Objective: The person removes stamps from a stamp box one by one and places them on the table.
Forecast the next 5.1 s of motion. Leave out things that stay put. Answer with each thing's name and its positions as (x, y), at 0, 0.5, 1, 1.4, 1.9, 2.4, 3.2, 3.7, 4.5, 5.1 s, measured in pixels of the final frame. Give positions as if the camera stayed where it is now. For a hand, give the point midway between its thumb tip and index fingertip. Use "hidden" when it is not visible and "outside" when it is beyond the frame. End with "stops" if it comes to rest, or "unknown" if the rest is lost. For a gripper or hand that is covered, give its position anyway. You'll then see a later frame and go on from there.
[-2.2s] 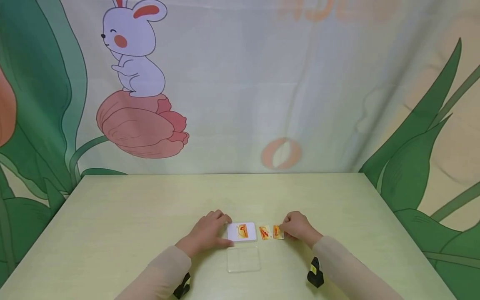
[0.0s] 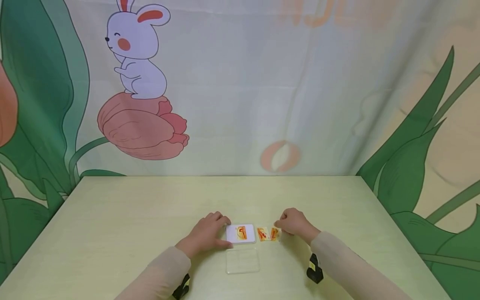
right hand: (268, 217) (256, 215) (245, 216) (241, 218) (239, 222) stops

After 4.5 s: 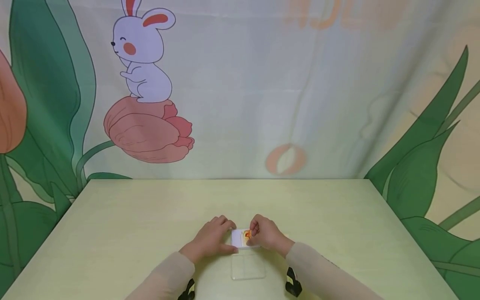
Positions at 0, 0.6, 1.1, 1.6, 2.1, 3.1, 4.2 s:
yellow and red stamp: (247, 237) (248, 236) (249, 235) (248, 234) (250, 232) (264, 230) (273, 246)
right hand: (244, 227) (244, 225) (246, 222) (246, 220) (248, 219) (259, 217) (269, 230)

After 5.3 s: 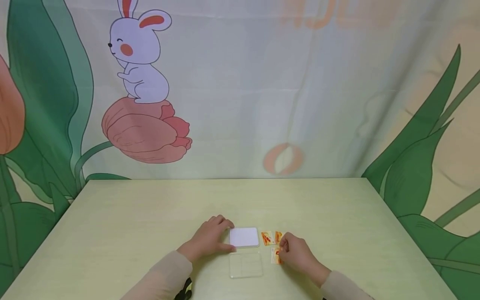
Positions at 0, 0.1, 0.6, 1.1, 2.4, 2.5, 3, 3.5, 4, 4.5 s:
left hand: (230, 229) (230, 229) (230, 228) (230, 228) (231, 245) (231, 249) (229, 253) stops
right hand: (272, 240) (271, 240) (270, 240) (270, 237) (249, 243) (248, 245) (249, 249) stops

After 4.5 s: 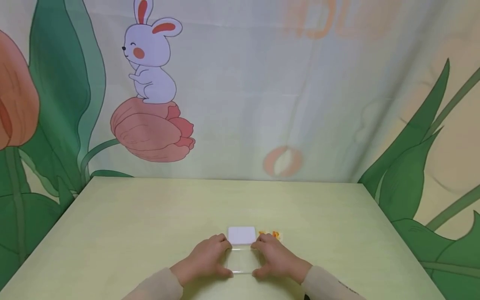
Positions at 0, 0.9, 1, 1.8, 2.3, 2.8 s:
clear plastic box lid: (241, 261) (241, 235) stops
left hand: (227, 249) (225, 227) stops
right hand: (246, 248) (243, 226) stops

